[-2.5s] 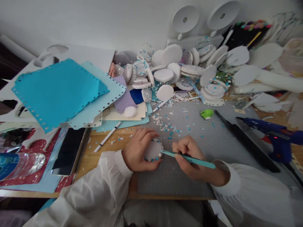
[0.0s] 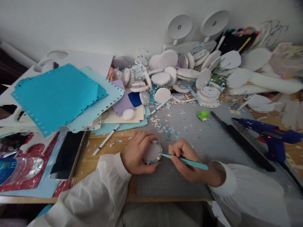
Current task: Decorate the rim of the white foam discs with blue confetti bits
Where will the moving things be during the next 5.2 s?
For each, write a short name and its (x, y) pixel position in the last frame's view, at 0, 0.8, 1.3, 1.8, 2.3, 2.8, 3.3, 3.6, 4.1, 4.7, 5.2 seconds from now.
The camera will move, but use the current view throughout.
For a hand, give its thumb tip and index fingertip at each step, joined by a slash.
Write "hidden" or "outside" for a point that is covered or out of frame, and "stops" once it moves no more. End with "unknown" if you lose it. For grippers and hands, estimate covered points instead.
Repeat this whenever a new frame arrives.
white foam disc with confetti rim: (152, 153) (152, 151) (151, 149) (150, 149) (150, 150) (153, 155) (158, 162) stops
teal tweezers: (185, 161) (205, 142) (210, 135) (209, 135) (208, 135) (203, 147) (194, 161) (185, 155) (181, 153) (181, 156) (188, 145)
left hand: (158, 163)/(160, 141) (157, 161)/(159, 139) (157, 167)/(159, 134) (154, 162)/(157, 138) (156, 168)/(157, 137) (159, 171)/(160, 138) (161, 177)/(165, 150) (161, 176)/(166, 155) (162, 176)/(166, 156) (162, 175)/(166, 156) (161, 177)/(165, 151)
right hand: (173, 155)/(179, 157) (191, 135)/(198, 137) (198, 128)/(200, 128) (197, 128)/(198, 129) (196, 128)/(197, 129) (189, 141)/(190, 138) (180, 166)/(175, 160) (177, 161)/(173, 156) (174, 154)/(180, 151) (174, 160)/(184, 155) (183, 145)/(190, 144)

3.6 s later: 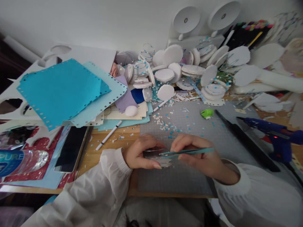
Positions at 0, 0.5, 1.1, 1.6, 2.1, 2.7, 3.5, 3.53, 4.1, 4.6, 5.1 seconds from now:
white foam disc with confetti rim: (160, 159) (160, 160) (159, 160) (158, 160) (151, 145) (152, 147) (153, 148) (153, 148) (152, 149) (154, 149) (157, 150)
teal tweezers: (187, 152) (183, 149) (184, 153) (191, 142) (205, 125) (210, 126) (213, 125) (212, 125) (211, 125) (213, 124) (223, 123)
left hand: (163, 172)/(167, 152) (164, 172)/(168, 153) (164, 170)/(168, 153) (163, 173)/(167, 147) (156, 160)/(159, 130) (151, 163)/(160, 134) (151, 160)/(158, 138) (151, 160)/(158, 139) (150, 160)/(158, 139) (156, 169)/(158, 137) (148, 184)/(148, 142)
right hand: (179, 157)/(176, 153) (176, 151)/(183, 148) (176, 156)/(187, 152) (186, 141)/(193, 141) (196, 124)/(203, 125) (200, 124)/(207, 125) (201, 121)/(208, 123) (201, 122)/(208, 123) (200, 123)/(207, 125) (202, 122)/(208, 123) (212, 118)/(217, 120)

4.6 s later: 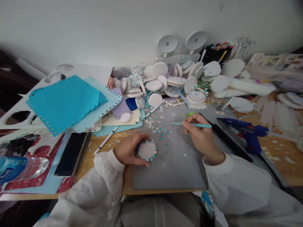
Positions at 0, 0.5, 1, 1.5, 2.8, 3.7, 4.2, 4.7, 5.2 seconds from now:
teal tweezers: (192, 124) (199, 123) (195, 122) (191, 127) (178, 126) (174, 127) (178, 125) (169, 133) (169, 132)
left hand: (148, 167)/(150, 138) (139, 178)/(138, 141) (124, 160)/(128, 150) (139, 137)/(142, 133) (148, 138)/(154, 134) (142, 131)/(145, 132) (145, 131)/(147, 130) (151, 137)/(153, 138) (151, 138)/(152, 139)
right hand: (183, 123)/(189, 124) (190, 119)/(195, 121) (186, 120)/(191, 122) (182, 124)/(186, 124) (170, 127)/(175, 126) (167, 127)/(171, 128) (170, 126)/(177, 127) (164, 135)/(171, 134) (165, 133)/(171, 132)

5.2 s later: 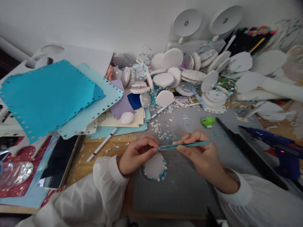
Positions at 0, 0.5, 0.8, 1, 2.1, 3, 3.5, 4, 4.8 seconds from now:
teal tweezers: (184, 146) (183, 145) (188, 142) (205, 146) (144, 167) (145, 172) stops
blue hot glue gun: (283, 147) (283, 147) (283, 147) (283, 147) hidden hidden (205, 142) (204, 145) (204, 145)
left hand: (159, 150)/(160, 151) (159, 151)/(160, 153) (160, 151)/(163, 149) (160, 151)/(165, 151) (155, 151)/(151, 164) (159, 156)/(151, 168) (161, 157)/(148, 167) (162, 159)/(149, 167) (162, 160)/(149, 168)
right hand: (179, 147)/(187, 145) (177, 146)/(186, 146) (182, 142)/(192, 143) (184, 142)/(193, 146) unknown

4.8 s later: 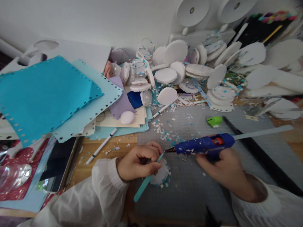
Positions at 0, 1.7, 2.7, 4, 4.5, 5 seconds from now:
teal tweezers: (149, 177) outside (214, 176) (202, 169) (198, 164) (191, 156)
blue hot glue gun: (209, 146) outside stops
left hand: (165, 165)/(151, 174) (176, 184)/(181, 206) (157, 143)/(158, 147) (163, 156)/(163, 158) (163, 156)/(163, 159) (164, 157)/(164, 160)
right hand: (200, 150)/(210, 162) outside (199, 164)/(197, 163) (189, 165)/(190, 165) (185, 160)/(186, 158) (183, 151)/(184, 152)

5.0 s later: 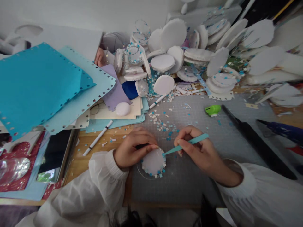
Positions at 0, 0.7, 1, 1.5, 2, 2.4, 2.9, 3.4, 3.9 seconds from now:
white foam disc with confetti rim: (153, 161) (153, 162) (152, 162) (153, 162) (156, 169) stops
teal tweezers: (186, 144) (187, 145) (186, 146) (218, 123) (210, 123) (195, 131) (191, 132) (202, 135) (193, 154)
left hand: (159, 147)/(160, 150) (159, 148)/(160, 152) (160, 148)/(160, 152) (159, 147)/(159, 149) (147, 137)/(158, 136) (146, 137)/(155, 138) (151, 139)/(158, 140) (154, 138)/(159, 143) (158, 143)/(159, 142)
right hand: (178, 140)/(180, 141) (178, 139)/(180, 142) (178, 142)/(178, 142) (215, 114)/(213, 120) (196, 123)/(197, 120) (184, 132)/(184, 132) (181, 132)/(181, 133) (187, 135)/(186, 135) (181, 150)/(180, 153)

